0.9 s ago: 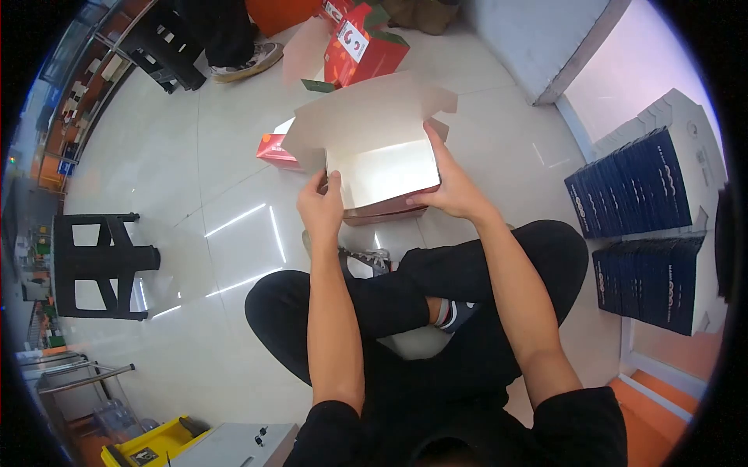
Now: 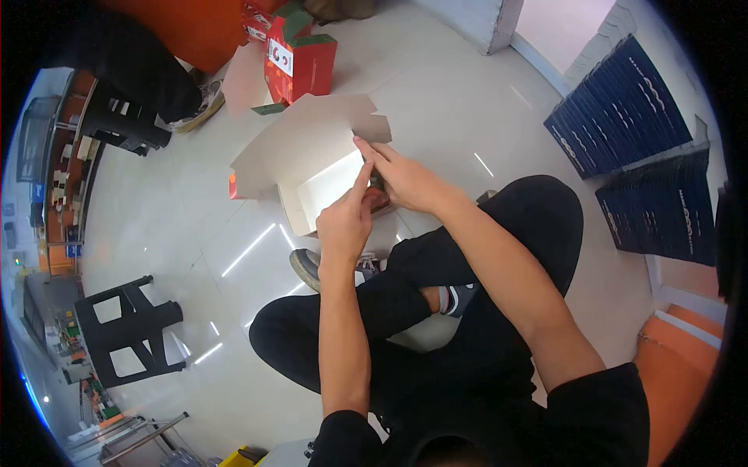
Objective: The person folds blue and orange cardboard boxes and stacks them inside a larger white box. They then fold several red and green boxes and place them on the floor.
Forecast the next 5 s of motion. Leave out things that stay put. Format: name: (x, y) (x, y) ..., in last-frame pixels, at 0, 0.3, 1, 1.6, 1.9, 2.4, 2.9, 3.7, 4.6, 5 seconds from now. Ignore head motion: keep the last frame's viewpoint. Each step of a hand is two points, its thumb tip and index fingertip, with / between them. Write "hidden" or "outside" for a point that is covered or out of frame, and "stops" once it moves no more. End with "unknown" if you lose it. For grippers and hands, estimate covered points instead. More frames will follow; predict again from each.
stack of nested red boxes with white interiors: (325, 175) (322, 175) (325, 174) (315, 175) (311, 181) (315, 185) (316, 190) (328, 193) (329, 194) (343, 171)
left hand: (370, 196)/(369, 160) (365, 198)/(372, 174) (368, 209)/(374, 200) (364, 164)/(353, 168) (364, 167)/(358, 173) (370, 170)/(368, 182) (369, 177)/(367, 188) (294, 220)/(283, 206) (294, 221)/(284, 207) (308, 190)/(299, 178)
right hand: (382, 190)/(360, 137) (381, 172)/(370, 136) (382, 179)/(378, 168) (380, 180)/(379, 176) (379, 177)/(377, 170) (374, 175)/(376, 164) (379, 178)/(378, 168) (382, 190)/(372, 162) (377, 191)/(376, 168) (395, 164)/(392, 143)

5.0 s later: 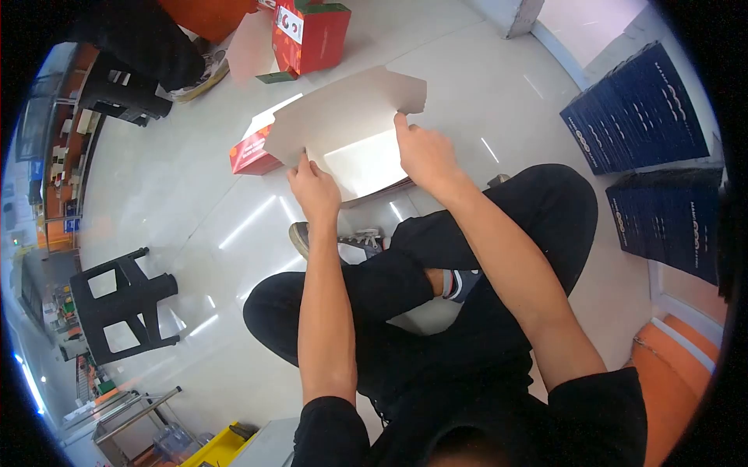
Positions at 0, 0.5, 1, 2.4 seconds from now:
stack of nested red boxes with white interiors: (351, 142) (386, 120) (361, 127) (363, 193)
single red and green box with white lid: (257, 147) (262, 144) (205, 147) (333, 148)
left hand: (311, 161)/(303, 148) (299, 141)/(292, 134) (217, 160)/(200, 147) (292, 188)/(279, 168)
right hand: (406, 139)/(404, 117) (437, 112)/(435, 91) (417, 129)/(408, 93) (376, 122)/(385, 115)

